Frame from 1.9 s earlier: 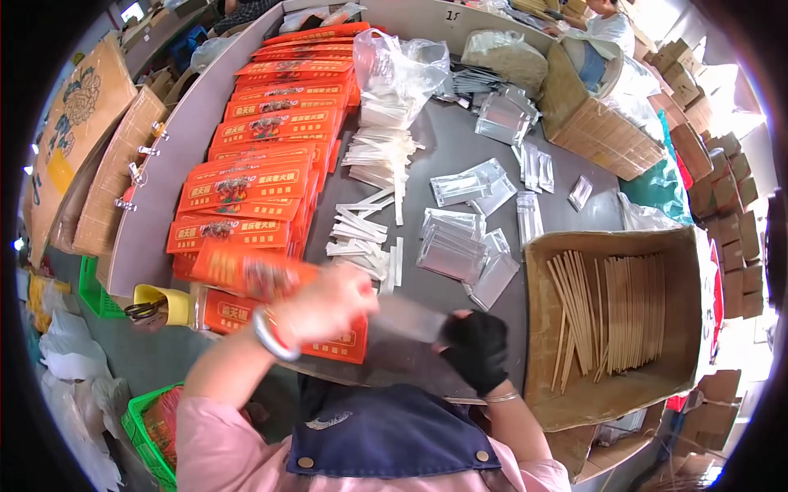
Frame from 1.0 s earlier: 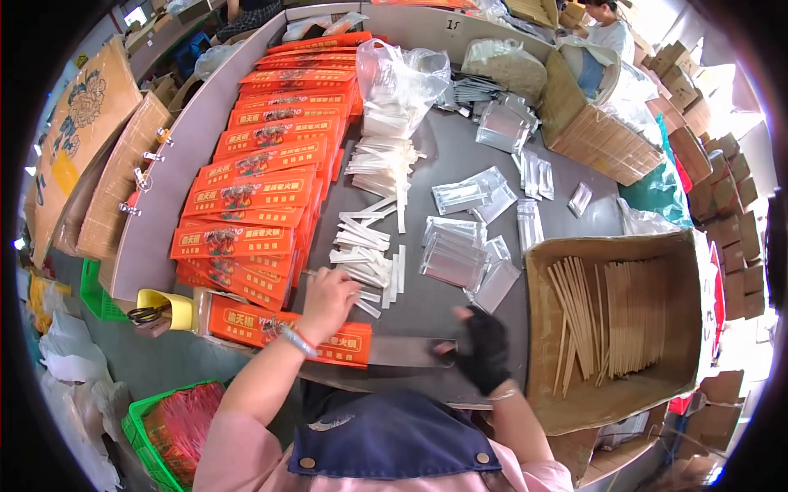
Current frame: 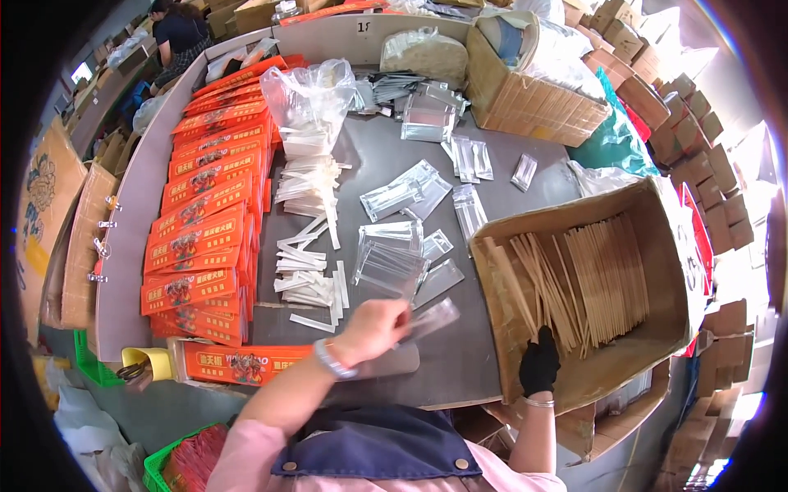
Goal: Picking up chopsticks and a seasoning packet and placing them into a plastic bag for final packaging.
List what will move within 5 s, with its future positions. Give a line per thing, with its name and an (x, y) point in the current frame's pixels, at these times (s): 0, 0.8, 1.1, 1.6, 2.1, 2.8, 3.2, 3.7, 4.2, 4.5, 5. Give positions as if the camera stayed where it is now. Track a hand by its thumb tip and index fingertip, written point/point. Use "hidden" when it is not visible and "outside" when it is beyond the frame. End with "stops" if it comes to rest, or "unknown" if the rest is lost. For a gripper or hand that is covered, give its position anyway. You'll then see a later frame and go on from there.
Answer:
flat metal guide blade: (384, 360) (384, 360) (361, 366) (373, 358) stops
red printed packaging bag: (252, 365) (277, 366) (257, 366) (190, 264) (190, 264) (190, 264) (190, 264) (190, 264) (190, 264) (190, 264) hidden
red printed packaging bag: hidden hidden hidden (247, 365) (247, 365) (247, 365) (247, 365) (251, 366) (273, 366) (243, 360) (188, 256)
pair of wooden chopsticks: (515, 293) (363, 353) hidden hidden hidden hidden hidden hidden hidden hidden hidden
pair of wooden chopsticks: hidden hidden hidden hidden hidden (536, 275) (528, 277) (394, 347) (373, 350) hidden hidden
clear plastic packet: hidden hidden hidden hidden hidden (390, 280) (392, 278) (371, 360) (370, 355) hidden hidden
small white paper sachet: (313, 323) (313, 323) (313, 323) (313, 323) (315, 324) (385, 285) (387, 283) (365, 353) hidden hidden hidden
left hand: (408, 331)/(401, 324) (358, 378)/(355, 341) (335, 371)/(344, 360) (333, 367)/(293, 328) (309, 330)/(306, 319) (374, 291)/(378, 274) (377, 290)/(379, 277) (344, 377)/(339, 351) (355, 376)/(353, 338) (330, 363)/(341, 351) (333, 365)/(294, 325)
right hand: (532, 342)/(539, 332) (356, 376)/(356, 348) (390, 373)/(390, 340) (401, 377)/(413, 341) (447, 333)/(466, 310) (545, 322)/(549, 318) (517, 317)/(514, 311) (447, 353)/(440, 342) (386, 359)/(385, 346) (394, 375)/(397, 339) (407, 379)/(414, 342)

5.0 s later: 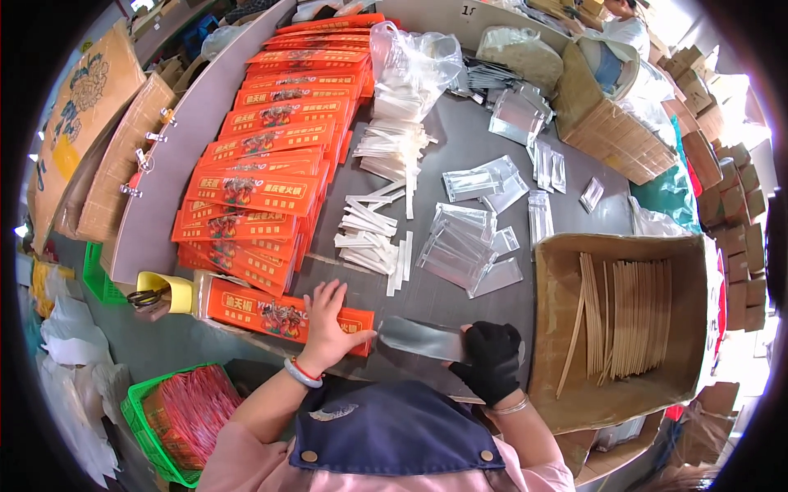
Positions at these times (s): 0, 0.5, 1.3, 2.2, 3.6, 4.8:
red printed packaging bag: (287, 317) (287, 317) (287, 317) (301, 324) (243, 225) (243, 225)
pair of wooden chopsticks: hidden hidden (563, 306) (426, 330) hidden hidden
pair of wooden chopsticks: hidden hidden hidden hidden (583, 306) (554, 299)
clear plastic packet: hidden hidden (454, 265) (395, 335) hidden hidden
clear plastic packet: hidden hidden hidden hidden (452, 260) (412, 340)
small white paper sachet: hidden hidden hidden hidden (365, 249) (407, 344)
left hand: (374, 336)/(343, 287) (357, 252)/(354, 240) (432, 269)/(436, 256) (381, 354)/(387, 313) (379, 271)/(360, 253) (374, 346)/(377, 316)
right hand: (447, 366)/(465, 332) (523, 326)/(543, 313) (562, 343)/(564, 341) (458, 340)/(459, 328) (462, 334)/(483, 305) (568, 340)/(568, 336)

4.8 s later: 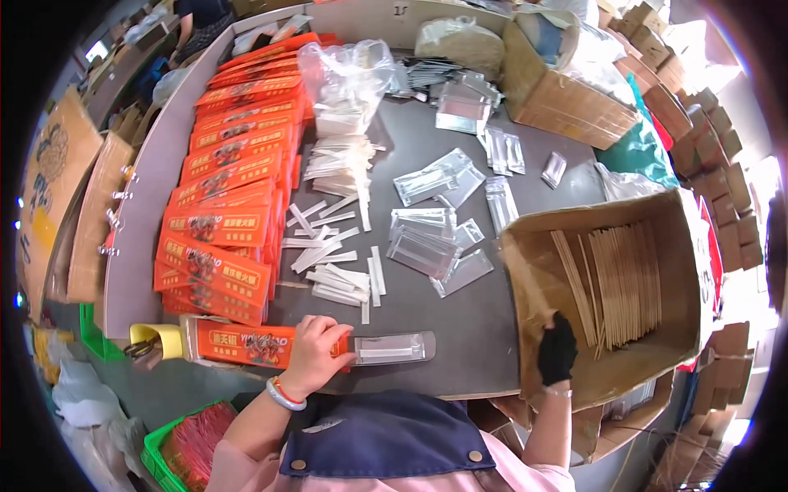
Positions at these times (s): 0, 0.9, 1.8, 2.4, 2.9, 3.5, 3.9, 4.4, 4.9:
flat metal guide blade: (396, 348) (390, 340) (414, 346) stops
red printed packaging bag: (267, 346) (255, 330) hidden hidden hidden hidden hidden hidden (206, 254)
heap of wooden chopsticks: (616, 284) (616, 284) (616, 284) (596, 272) (572, 293) (570, 312) (552, 297) (546, 302) (559, 302)
left hand: (354, 360)/(350, 331) (341, 349)/(354, 339) (350, 351)/(315, 295) (489, 327)/(505, 296) (489, 336)/(503, 308) (503, 341)/(520, 310) (488, 337)/(504, 306) (495, 331)/(510, 303) (413, 319)/(421, 296)
right hand: (553, 319)/(552, 315) (415, 358)/(425, 322) (459, 337)/(491, 306) (606, 256)/(622, 256) (596, 278)/(616, 274) (641, 282)/(652, 279) (610, 267)/(621, 274) (593, 276)/(603, 279) (505, 334)/(527, 326)

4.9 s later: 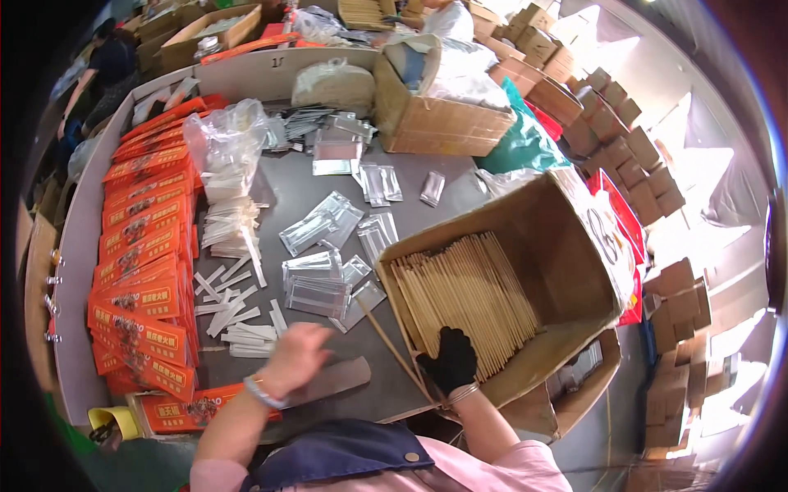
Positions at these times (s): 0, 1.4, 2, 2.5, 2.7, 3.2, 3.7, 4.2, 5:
flat metal guide blade: (332, 380) (332, 380) (332, 380) (332, 380) (332, 380) (332, 380) (298, 358) (294, 359) (310, 350)
red printed packaging bag: (203, 410) (203, 410) (203, 410) (208, 408) (204, 406) (218, 405) (162, 363) (128, 310) (142, 234)
pair of wooden chopsticks: hidden (391, 301) (376, 306) (345, 344) (341, 376) (310, 377) hidden hidden hidden
pair of wooden chopsticks: (394, 351) (379, 329) stops
clear plastic packet: hidden (321, 297) (328, 302) (321, 388) (313, 388) hidden hidden hidden hidden
small white paper sachet: hidden (265, 334) (319, 305) (315, 386) hidden hidden hidden hidden hidden
stack of red printed bags: (145, 246) (145, 246) (145, 246) (145, 246) (145, 246) (145, 246) (145, 246) (138, 265) (147, 201)
left hand: (327, 357)/(329, 333) (258, 335)/(258, 334) (313, 311)/(316, 294) (312, 398)/(306, 387) (290, 410)/(276, 379) (305, 406)/(295, 368) (210, 370)/(213, 355) (180, 375)/(138, 321) (160, 274)/(150, 258)
right hand: (421, 350)/(440, 338) (381, 358)/(379, 353) (397, 344)/(392, 337) (403, 356)/(395, 342) (395, 369)/(385, 357) (315, 388)/(315, 373) (340, 376)/(343, 338) (333, 385)/(334, 356) (346, 379)/(346, 350)

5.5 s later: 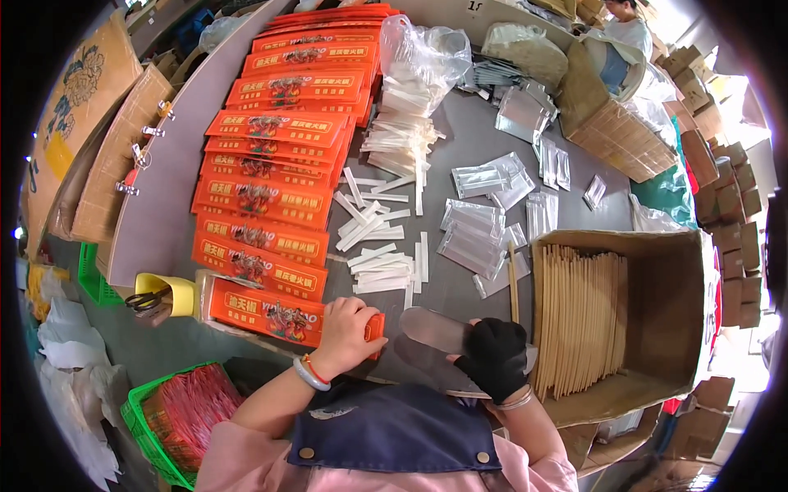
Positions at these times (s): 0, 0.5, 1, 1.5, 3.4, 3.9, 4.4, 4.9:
flat metal guide blade: (441, 332) (423, 349) (409, 339) (435, 341) (441, 334) (413, 338) (443, 337) (443, 337)
red printed packaging bag: (293, 319) (255, 210) stops
left hand: (384, 347)/(376, 314) (380, 339)/(357, 296) (372, 319)/(364, 287) (449, 263)/(452, 253) (372, 326)/(351, 284) (374, 325)/(363, 287) (383, 270)/(378, 269) (445, 260)/(449, 248)
right hand: (452, 360)/(472, 330) (438, 371)/(454, 339) (414, 351)/(430, 315) (500, 347)/(509, 347) (458, 360)/(483, 329) (419, 356)/(434, 320) (534, 351)/(545, 349) (544, 350)/(549, 341)

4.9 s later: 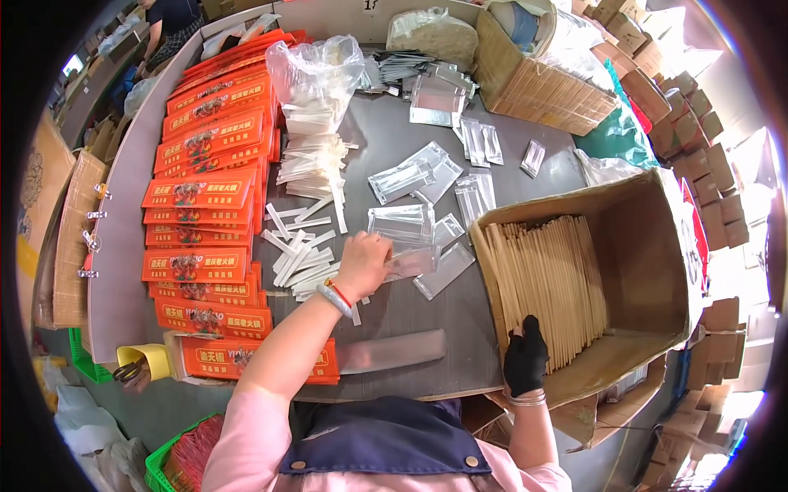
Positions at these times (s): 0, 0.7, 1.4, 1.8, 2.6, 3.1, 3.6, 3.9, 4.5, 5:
flat metal guide blade: (392, 351) (392, 351) (388, 343) (362, 364) (384, 355) (384, 355) (384, 355) (384, 355) (377, 350) (352, 361)
red printed packaging bag: (252, 359) (272, 360) (193, 273) (193, 273) (193, 273) (193, 273) (193, 273) (193, 273) hidden hidden
red printed packaging bag: hidden hidden (253, 358) (253, 358) (253, 358) (255, 360) (260, 363) (271, 363) (180, 300) (180, 300)
pair of wooden chopsticks: (506, 280) (390, 340) hidden hidden hidden hidden hidden hidden hidden hidden
pair of wooden chopsticks: hidden hidden hidden hidden (503, 281) (504, 281) (400, 353) (388, 344) hidden hidden
clear plastic packet: (408, 262) (374, 346) hidden hidden hidden hidden hidden hidden hidden hidden
clear plastic packet: hidden hidden hidden (412, 257) (411, 256) (384, 354) (380, 353) hidden hidden hidden
small white paper sachet: hidden hidden hidden hidden (405, 255) (380, 351) hidden hidden hidden hidden
left hand: (387, 267)/(387, 254) (357, 374)/(356, 333) (325, 346)/(298, 309) (341, 361)/(305, 317) (392, 262)/(390, 252) (365, 363)/(361, 345) (355, 379)/(351, 342) (364, 370)/(364, 332) (338, 356)/(306, 316) (338, 333)/(324, 307)
right hand: (513, 334)/(517, 323) (429, 343)/(427, 332) (420, 363)/(436, 329) (381, 382)/(387, 345) (507, 335)/(519, 332) (508, 333)/(519, 327) (421, 357)/(419, 347) (403, 353)/(406, 337) (424, 368)/(436, 333) (398, 355)/(408, 325)

